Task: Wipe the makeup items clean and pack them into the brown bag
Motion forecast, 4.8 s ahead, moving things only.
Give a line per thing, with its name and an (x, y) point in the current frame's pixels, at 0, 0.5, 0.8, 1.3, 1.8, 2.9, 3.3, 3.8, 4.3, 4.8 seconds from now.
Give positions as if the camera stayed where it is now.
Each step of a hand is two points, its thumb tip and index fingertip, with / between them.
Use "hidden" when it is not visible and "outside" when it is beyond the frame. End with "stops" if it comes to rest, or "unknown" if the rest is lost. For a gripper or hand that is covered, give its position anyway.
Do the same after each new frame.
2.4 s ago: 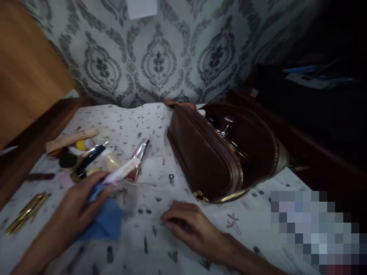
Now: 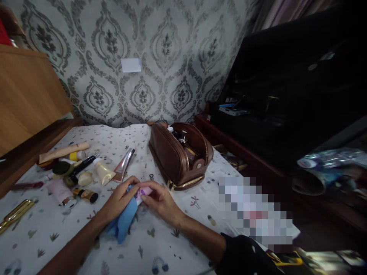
blue cleaning cloth: (124, 218) (126, 217) (126, 214) (122, 212) (121, 203) (124, 205) stops
pink patterned cosmetic tube: (142, 193) (141, 193) (142, 191) (145, 186) (142, 180) (204, 140) (201, 146) (201, 154) stops
left hand: (139, 184)/(140, 189) (138, 180)/(135, 191) (134, 177)/(134, 188) (137, 190)/(137, 188) (129, 175)/(125, 184) (134, 176)/(131, 184) stops
right hand: (140, 197)/(138, 187) (139, 198)/(140, 188) (141, 193)/(141, 182) (148, 182)/(150, 172) (149, 181)/(151, 172) (201, 133)/(205, 131) (197, 146)/(196, 145) (204, 150)/(201, 154) (201, 153)/(204, 159) (203, 152)/(204, 157)

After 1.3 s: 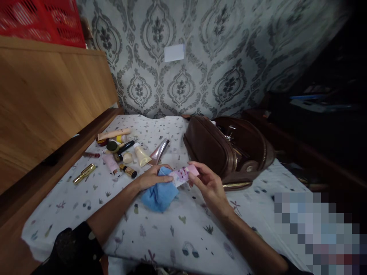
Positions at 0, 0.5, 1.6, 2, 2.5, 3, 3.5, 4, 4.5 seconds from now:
blue cleaning cloth: (159, 193) (158, 186) (161, 188) stops
pink patterned cosmetic tube: (182, 176) (179, 170) (270, 138) (260, 147) (258, 156) (258, 160) (258, 158) stops
left hand: (174, 178)/(172, 176) (167, 163)/(161, 170) (172, 165)/(167, 171) stops
right hand: (188, 173)/(188, 164) (188, 172)/(189, 164) (268, 130)/(273, 128) (253, 146)/(252, 144) (264, 151)/(257, 156) (257, 155)/(259, 163) (260, 154)/(259, 160) (249, 173)/(243, 173) (259, 203)/(240, 188)

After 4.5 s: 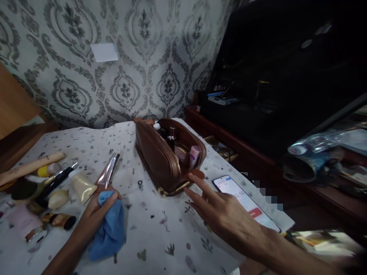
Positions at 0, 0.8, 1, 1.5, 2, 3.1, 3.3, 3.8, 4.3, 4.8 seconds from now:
blue cleaning cloth: (109, 228) (113, 238) (118, 236) (118, 222) (108, 214) (79, 225) (76, 225) (91, 241) (106, 211) (129, 210)
cream tube with white cap: (82, 186) (82, 186) (82, 186) (82, 186) (82, 186) (76, 185) (78, 185) (110, 198) (135, 182) (135, 181)
left hand: (117, 193)/(118, 198) (131, 212)/(129, 209) (135, 221)/(134, 208) (118, 210)/(123, 204) (102, 201)/(110, 189) (74, 202)/(92, 188) (69, 201)/(88, 192) (101, 204)/(105, 198) (85, 193)/(94, 183) (131, 213)/(127, 193)
right hand: (200, 201)/(185, 191) (158, 208)/(150, 201) (134, 214)/(128, 211) (122, 201)/(121, 197) (121, 205)/(120, 199) (126, 207)/(120, 208) (126, 208)/(120, 207) (114, 225)/(112, 193) (125, 196)/(124, 191) (127, 194)/(127, 194)

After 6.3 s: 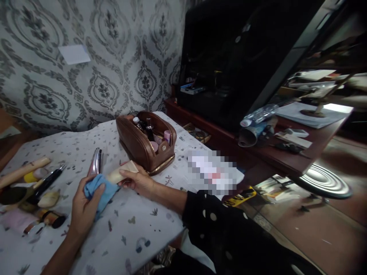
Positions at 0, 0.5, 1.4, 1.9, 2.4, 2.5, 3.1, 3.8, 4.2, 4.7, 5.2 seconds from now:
blue cleaning cloth: (102, 192) (99, 194) (100, 195) (105, 205) (103, 205) (103, 204) (102, 202) (98, 205) (99, 203) (98, 194) (96, 199)
cream tube with white cap: (122, 173) (120, 174) (117, 170) (115, 173) (115, 174) (115, 174) (116, 173) (115, 174) (117, 174) (116, 170) (120, 168)
left hand: (104, 182)/(97, 178) (93, 177)/(95, 179) (101, 189)/(102, 170) (103, 185)/(101, 175) (92, 180)/(101, 183) (91, 180)/(102, 183) (96, 181)/(99, 179) (99, 184)/(98, 177) (104, 192)/(101, 182) (110, 190)/(101, 184) (98, 186)/(97, 182)
right hand: (119, 171)/(121, 167) (113, 181)/(113, 167) (117, 168)/(119, 165) (115, 172)/(116, 167) (112, 178)/(114, 166) (112, 179)/(114, 167) (113, 175)/(117, 166) (112, 176)/(119, 169) (114, 173)/(120, 171) (112, 177)/(117, 175) (110, 182)/(111, 179)

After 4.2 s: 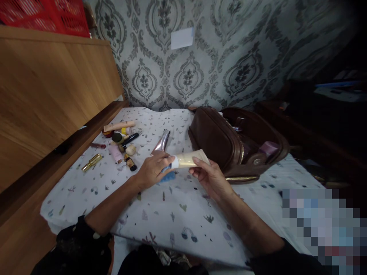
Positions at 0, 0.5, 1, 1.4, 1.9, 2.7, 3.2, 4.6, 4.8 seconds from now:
blue cleaning cloth: (167, 175) (167, 167) (162, 169) (178, 169) (166, 161) (173, 168) (171, 164) (170, 161) (159, 153)
cream tube with white cap: (190, 160) (190, 156) (196, 156) (191, 150) (178, 162) (178, 159) (178, 164) (176, 160) (173, 159)
left hand: (172, 168)/(174, 159) (178, 170)/(171, 161) (167, 161)/(167, 157) (179, 174)/(186, 163) (167, 159)/(174, 152) (171, 170)/(183, 162) (169, 168)/(179, 159) (165, 164)/(173, 154) (157, 157)/(164, 147)
right hand: (192, 158)/(191, 159) (189, 161)/(188, 161) (186, 164)/(182, 161) (190, 161)/(182, 162) (176, 177)/(172, 169) (177, 173)/(173, 164) (174, 177)/(174, 158) (179, 170)/(181, 160) (178, 171)/(180, 160)

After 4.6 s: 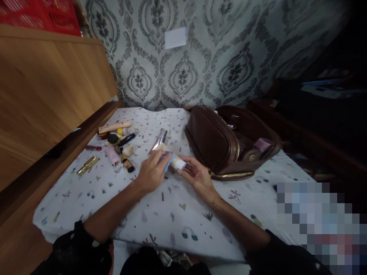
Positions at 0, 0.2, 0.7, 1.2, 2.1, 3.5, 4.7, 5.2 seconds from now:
blue cleaning cloth: (168, 161) (157, 153) (162, 157) (154, 159) (172, 185) (240, 190) stops
cream tube with white cap: (174, 160) (170, 159) (172, 163) (168, 166) (197, 164) (256, 142) (253, 146) (255, 144)
left hand: (163, 164)/(171, 153) (155, 157)/(161, 147) (158, 162)/(167, 151) (153, 156)/(162, 154) (192, 172)/(195, 162) (239, 188)/(247, 167) stops
right hand: (177, 169)/(178, 159) (176, 170)/(177, 160) (176, 171)/(177, 162) (179, 175)/(171, 171) (206, 160)/(202, 142) (261, 140)/(256, 146) (257, 144)/(253, 146) (248, 151)/(250, 155)

